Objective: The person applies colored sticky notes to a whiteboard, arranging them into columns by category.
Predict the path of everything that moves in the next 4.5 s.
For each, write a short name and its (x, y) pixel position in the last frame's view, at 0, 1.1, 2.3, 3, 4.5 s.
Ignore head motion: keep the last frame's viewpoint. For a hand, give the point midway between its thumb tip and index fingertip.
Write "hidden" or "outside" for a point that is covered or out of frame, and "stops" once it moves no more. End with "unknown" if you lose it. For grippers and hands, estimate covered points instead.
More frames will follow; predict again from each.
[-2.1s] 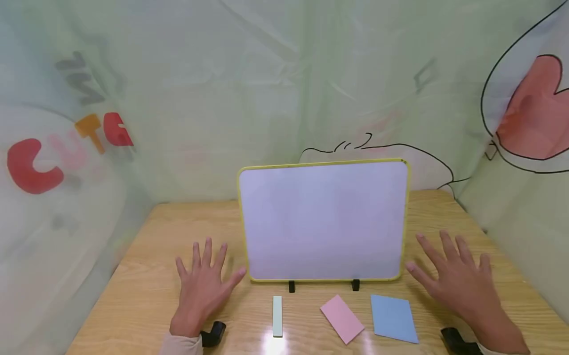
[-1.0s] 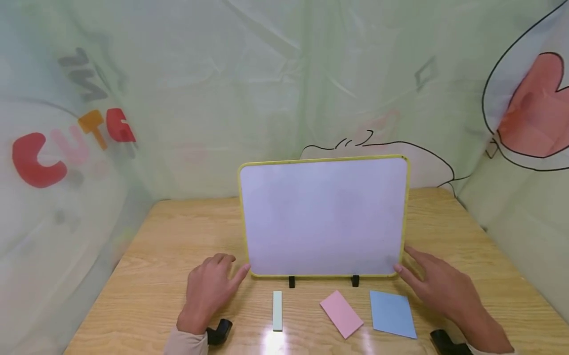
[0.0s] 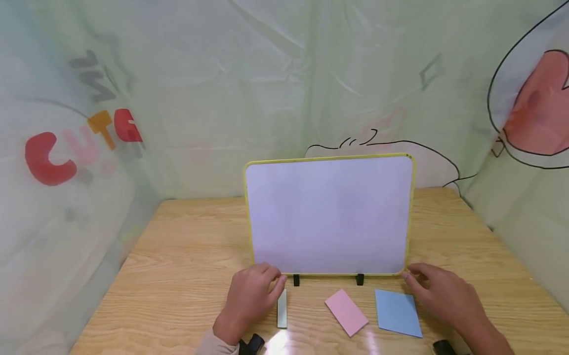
blue sticky note pad: (397, 313) (397, 313) (395, 313) (392, 309) (389, 305)
left hand: (296, 279) (373, 309) (372, 321) (374, 318) (392, 311)
right hand: (416, 272) (410, 287) (403, 309) (400, 305) (399, 304)

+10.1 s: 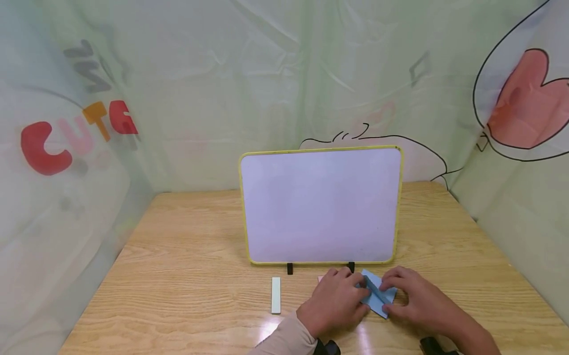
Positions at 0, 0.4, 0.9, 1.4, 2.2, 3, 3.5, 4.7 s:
blue sticky note: (378, 285) (380, 284) (380, 283) (381, 273) (384, 268) (389, 256) (385, 245) (378, 199)
left hand: (383, 300) (383, 301) (383, 301) (383, 302) (382, 303) (383, 306) (384, 304) (373, 273)
right hand: (392, 300) (394, 295) (394, 292) (401, 277) (409, 267) (413, 259) (408, 248) (406, 203)

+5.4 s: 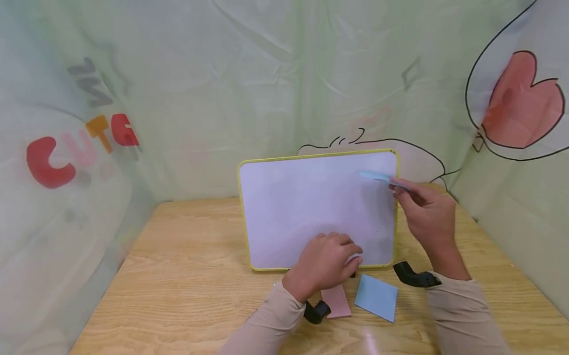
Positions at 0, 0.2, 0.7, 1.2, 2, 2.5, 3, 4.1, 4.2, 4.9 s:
left hand: (374, 255) (371, 244) (368, 202) (375, 185) (377, 191) (379, 190) (378, 192) (377, 179) (376, 178) (373, 175)
right hand: (407, 186) (409, 182) (409, 180) (406, 179) (400, 182) (397, 185) (389, 181) (391, 176) stops

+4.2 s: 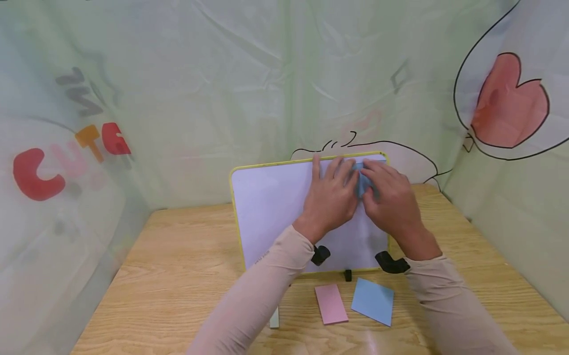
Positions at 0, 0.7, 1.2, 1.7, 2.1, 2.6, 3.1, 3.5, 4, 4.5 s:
left hand: (368, 180) (365, 177) (362, 172) (362, 173) (361, 172) (362, 173) (361, 173) (361, 183) (364, 232) (374, 271)
right hand: (378, 179) (378, 179) (376, 179) (382, 179) (399, 175) (374, 181) (395, 176) (394, 187) (382, 212) (380, 246)

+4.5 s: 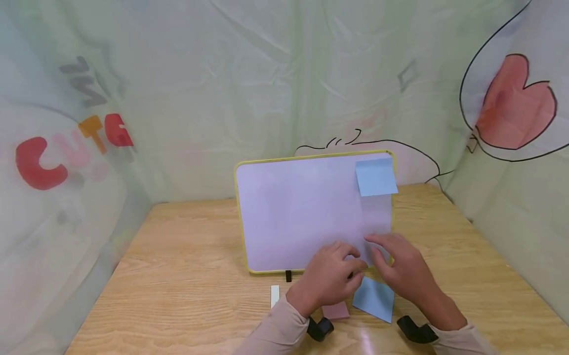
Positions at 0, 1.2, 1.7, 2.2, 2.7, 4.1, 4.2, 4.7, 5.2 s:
left hand: (376, 269) (375, 291) (372, 295) (372, 296) (371, 294) (368, 286) (369, 287) (372, 293) (376, 299)
right hand: (383, 245) (379, 293) (377, 301) (382, 301) (382, 302) (382, 289) (382, 289) (386, 283) (387, 281)

